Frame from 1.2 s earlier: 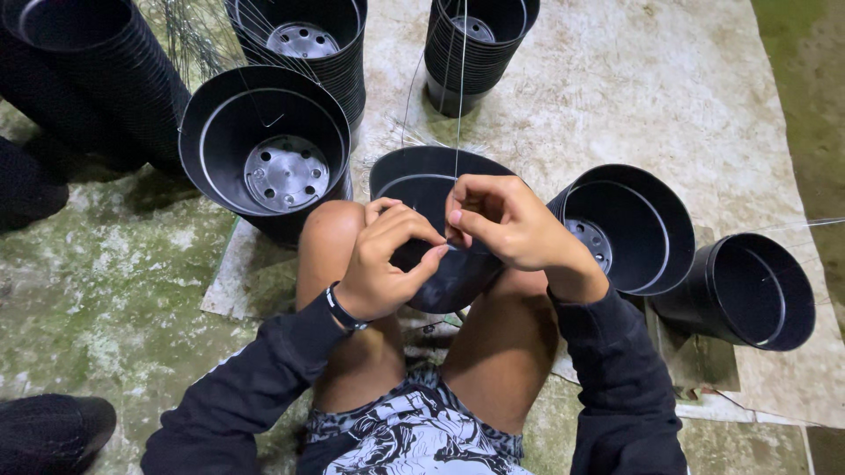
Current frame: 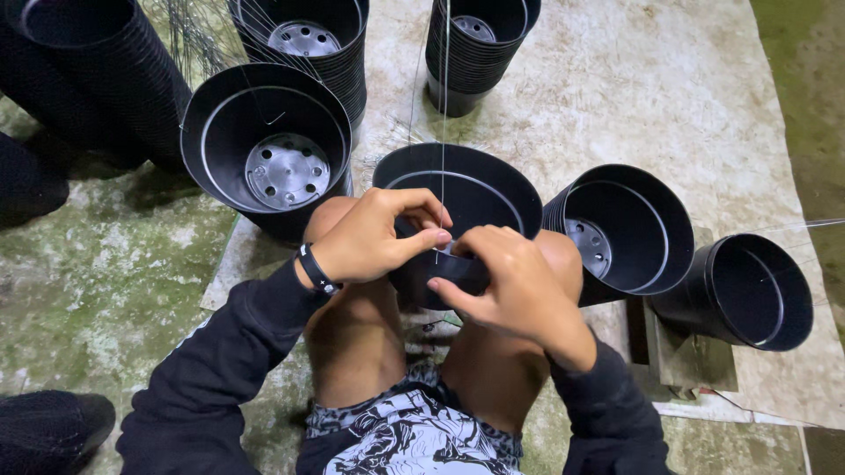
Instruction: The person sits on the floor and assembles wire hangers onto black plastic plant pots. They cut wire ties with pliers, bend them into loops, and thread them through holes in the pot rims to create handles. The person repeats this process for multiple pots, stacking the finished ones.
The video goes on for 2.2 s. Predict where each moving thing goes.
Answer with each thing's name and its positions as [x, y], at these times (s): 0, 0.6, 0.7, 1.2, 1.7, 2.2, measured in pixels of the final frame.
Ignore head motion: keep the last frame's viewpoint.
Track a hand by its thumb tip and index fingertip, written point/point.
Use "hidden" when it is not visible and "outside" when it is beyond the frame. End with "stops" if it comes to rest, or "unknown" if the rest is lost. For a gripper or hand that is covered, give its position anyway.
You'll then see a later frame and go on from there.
black plastic plant pot: [456, 222] [461, 223] [461, 222] [456, 224] [458, 228] [508, 141]
thin wire hanger: [444, 145] [446, 146] [445, 145] [447, 152] [412, 145] [472, 72]
left hand: [445, 238]/[445, 228] [439, 256]/[450, 234] [434, 263]/[450, 237] [434, 269]/[448, 247] [437, 249]/[433, 242] [460, 167]/[450, 158]
right hand: [435, 284]/[457, 252] [436, 276]/[455, 257] [439, 281]/[458, 258] [491, 291]/[500, 267] [491, 272]/[501, 258] [507, 214]/[503, 198]

